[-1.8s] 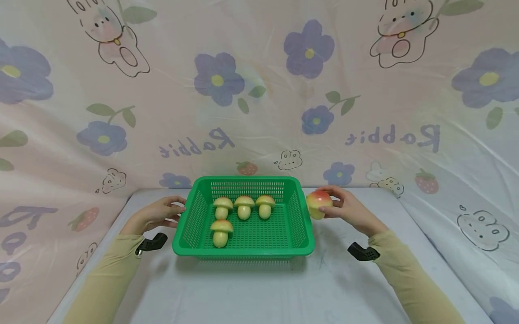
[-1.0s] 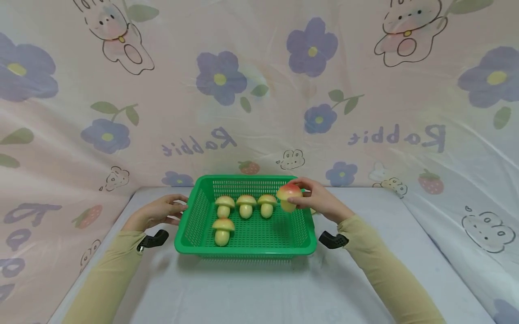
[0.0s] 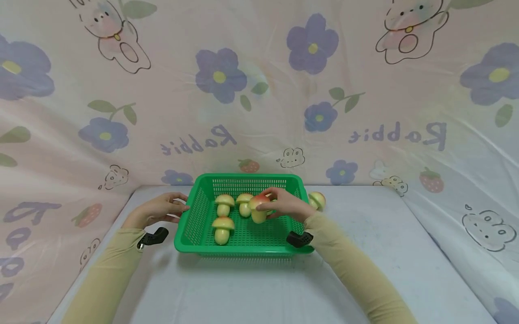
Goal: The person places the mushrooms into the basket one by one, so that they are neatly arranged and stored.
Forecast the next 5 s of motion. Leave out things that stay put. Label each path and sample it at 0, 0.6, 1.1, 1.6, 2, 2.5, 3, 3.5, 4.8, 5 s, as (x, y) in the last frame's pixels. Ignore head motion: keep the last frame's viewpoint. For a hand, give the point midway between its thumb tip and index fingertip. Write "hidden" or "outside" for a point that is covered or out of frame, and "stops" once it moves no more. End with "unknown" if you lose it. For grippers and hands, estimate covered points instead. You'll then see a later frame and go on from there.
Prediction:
yellow toy mushroom with red-tipped cap: (259, 208) (251, 217) (250, 226) (248, 229) stops
right hand: (259, 204) (250, 212) (248, 223) (251, 224) (248, 226) (245, 223) (249, 215) (265, 197) (325, 178) (331, 181)

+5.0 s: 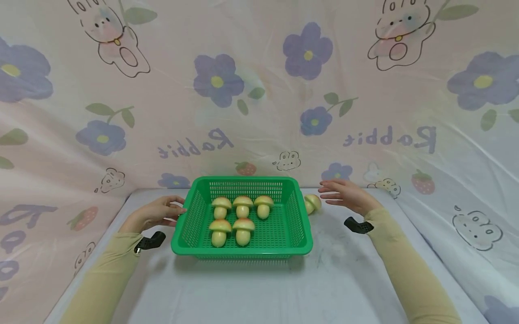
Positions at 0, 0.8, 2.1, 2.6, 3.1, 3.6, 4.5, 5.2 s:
yellow toy mushroom with red-tipped cap: (311, 204) (311, 204) (311, 204) (311, 204) (311, 203) (313, 205) (322, 205) (322, 201)
right hand: (326, 184) (336, 195) (319, 197) (315, 196) (312, 196) (315, 198) (326, 199) (326, 195)

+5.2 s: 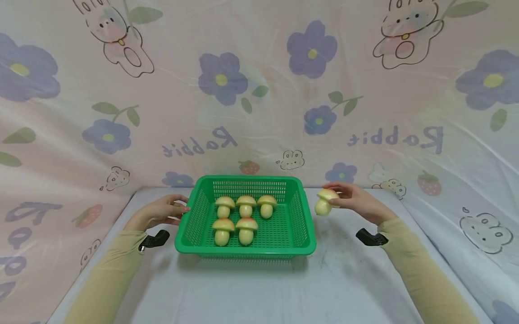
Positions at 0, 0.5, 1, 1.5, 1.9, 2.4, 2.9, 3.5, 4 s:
yellow toy mushroom with red-tipped cap: (325, 202) (307, 204) (291, 210) (280, 215) (272, 218) (270, 224) (270, 231) stops
right hand: (329, 196) (310, 199) (292, 205) (278, 209) (270, 213) (268, 219) (268, 225) stops

